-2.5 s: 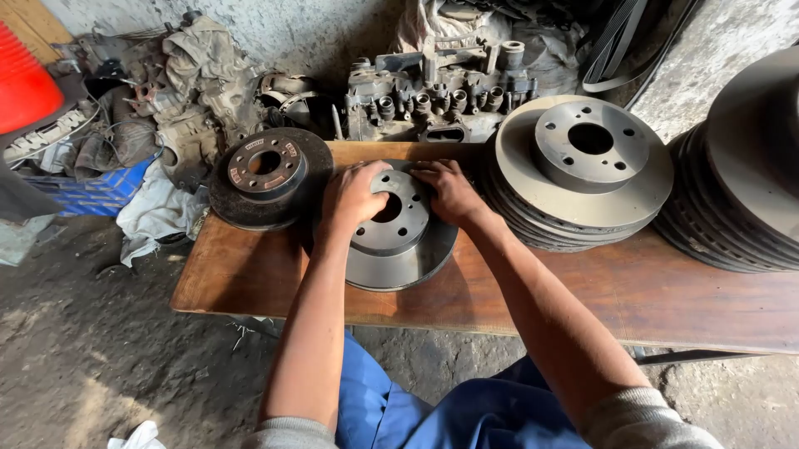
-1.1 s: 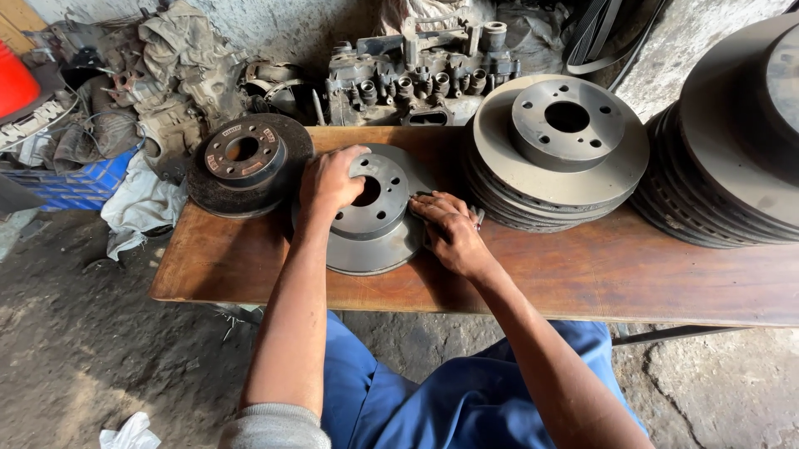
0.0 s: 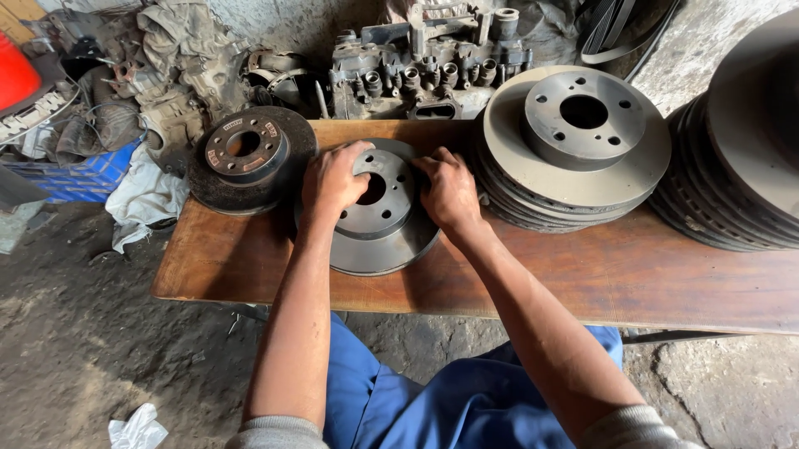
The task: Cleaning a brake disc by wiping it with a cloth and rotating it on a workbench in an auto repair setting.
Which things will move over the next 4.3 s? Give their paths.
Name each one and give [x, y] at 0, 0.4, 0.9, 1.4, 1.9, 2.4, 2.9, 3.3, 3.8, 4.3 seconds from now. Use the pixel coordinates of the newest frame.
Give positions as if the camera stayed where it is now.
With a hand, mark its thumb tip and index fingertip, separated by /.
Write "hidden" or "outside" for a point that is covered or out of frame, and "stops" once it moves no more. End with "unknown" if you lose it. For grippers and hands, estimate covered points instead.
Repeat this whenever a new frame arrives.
dirty grey cloth: hidden hidden [430, 189] [447, 233] [447, 230] [443, 206] [440, 185] [456, 230] [462, 236] [434, 176]
right hand: [425, 181]/[414, 164] [421, 170]/[406, 161] [428, 208]/[418, 194] [429, 252]/[413, 233] [434, 245]/[414, 235] [428, 174]/[413, 165] [428, 199]/[418, 179] [428, 248]/[412, 225] [435, 250]/[415, 229] [445, 196]/[426, 172]

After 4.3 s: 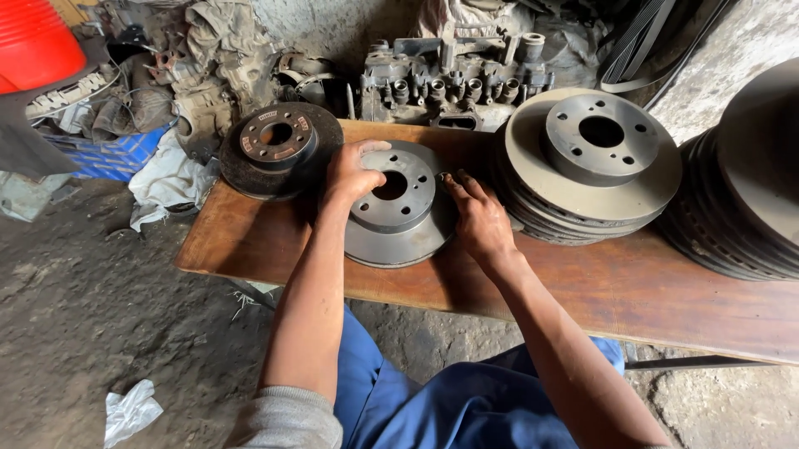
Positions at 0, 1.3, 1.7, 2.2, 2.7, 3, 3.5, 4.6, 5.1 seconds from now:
dirty grey cloth: [454, 181] [466, 238] [469, 224] [480, 214] [478, 213] [484, 235] [467, 263] [439, 191] [437, 233]
left hand: [382, 181]/[388, 146] [375, 177]/[371, 147] stops
right hand: [463, 201]/[447, 177] [428, 269]/[415, 241] [430, 238]/[425, 216] [440, 217]/[436, 193] [441, 216]/[436, 190] [435, 246]/[430, 215] [428, 282]/[415, 251] [433, 213]/[438, 188] [409, 256]/[405, 228]

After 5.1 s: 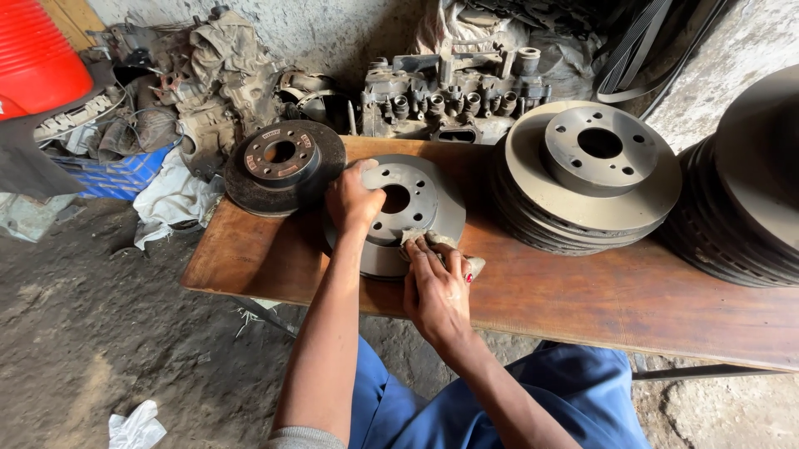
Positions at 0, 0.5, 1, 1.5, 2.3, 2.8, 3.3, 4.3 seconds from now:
dirty grey cloth: [441, 247] [452, 240] [463, 200] [448, 191] [450, 250] [416, 274] [439, 263] [468, 218]
right hand: [414, 271]/[409, 243] [422, 261]/[428, 230] [452, 217]/[441, 195] [455, 214]/[441, 190] [436, 283]/[431, 250] [405, 328]/[389, 277] [401, 281]/[426, 247] [454, 240]/[453, 206]

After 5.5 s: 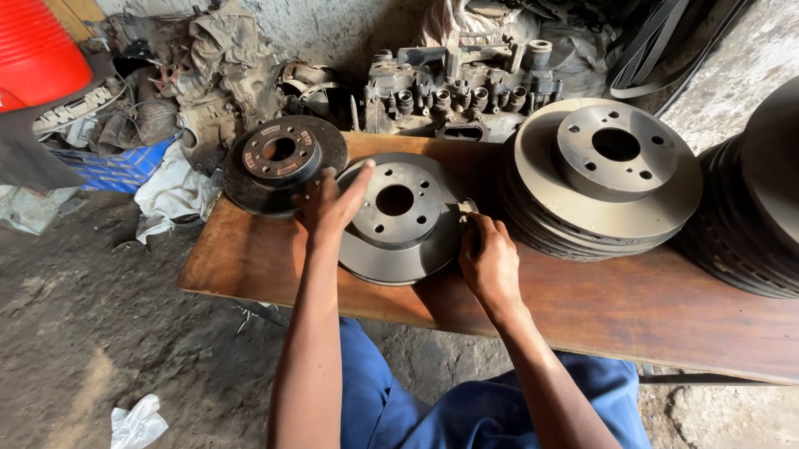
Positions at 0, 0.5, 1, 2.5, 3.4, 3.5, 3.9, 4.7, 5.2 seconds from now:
grey steel brake disc: [395, 217] [395, 217] [397, 216] [422, 189] [440, 180] [440, 181] [443, 180] [428, 177] [426, 181]
dirty grey cloth: [468, 215] [463, 230] [466, 227] [436, 248] [456, 252] [454, 253] [454, 252] [454, 192] [462, 102]
left hand: [377, 165]/[334, 174] [350, 174]/[325, 198] [338, 178]/[328, 186] [410, 69]/[414, 86] [431, 104]/[437, 76] [431, 97]/[431, 67] [439, 96]/[446, 90] [433, 78]/[425, 115] [428, 84]/[430, 124]
right hand: [469, 231]/[469, 219] [459, 246]/[462, 230] [462, 250]/[464, 231] [434, 253]/[429, 235] [453, 252]/[459, 239] [448, 251]/[454, 238] [448, 252]/[454, 243] [447, 201]/[455, 187] [452, 109]/[456, 105]

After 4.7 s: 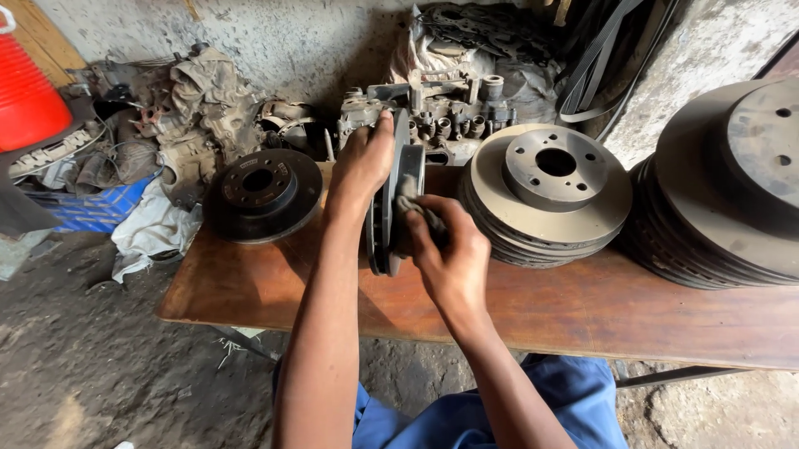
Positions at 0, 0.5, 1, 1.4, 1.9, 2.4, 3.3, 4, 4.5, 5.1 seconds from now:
dirty grey cloth: [416, 206] [423, 128] [414, 128] [421, 194] [421, 185] [439, 164] [413, 179] [434, 174] [437, 171] [417, 154]
right hand: [410, 214]/[417, 202] [414, 134]/[418, 131] [404, 127]/[405, 124] [411, 182]/[410, 170] [412, 179]/[410, 165] [413, 131]/[408, 124] [414, 213]/[407, 188] [406, 132]/[406, 126] [411, 128]/[411, 134] [408, 159]/[406, 146]

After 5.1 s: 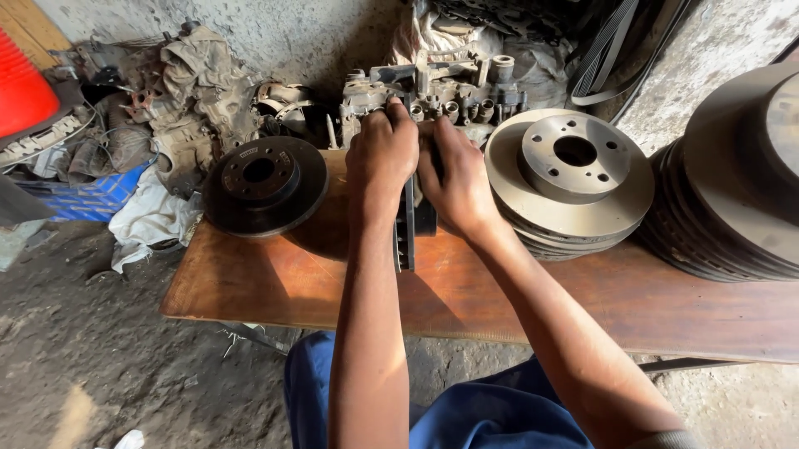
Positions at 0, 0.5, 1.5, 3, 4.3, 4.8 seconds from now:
dirty grey cloth: [432, 147] [426, 179] [429, 223] [464, 115] hidden [454, 166]
left hand: [393, 101]/[399, 128] [395, 98]/[402, 124] [401, 157]/[410, 182] [399, 92]/[388, 112] [396, 89]/[396, 106] [404, 94]/[400, 105]
right hand: [422, 152]/[420, 138] [426, 203]/[418, 184] [455, 184]/[424, 187] [475, 94]/[471, 89] [422, 153]/[423, 140] [419, 122]/[423, 127]

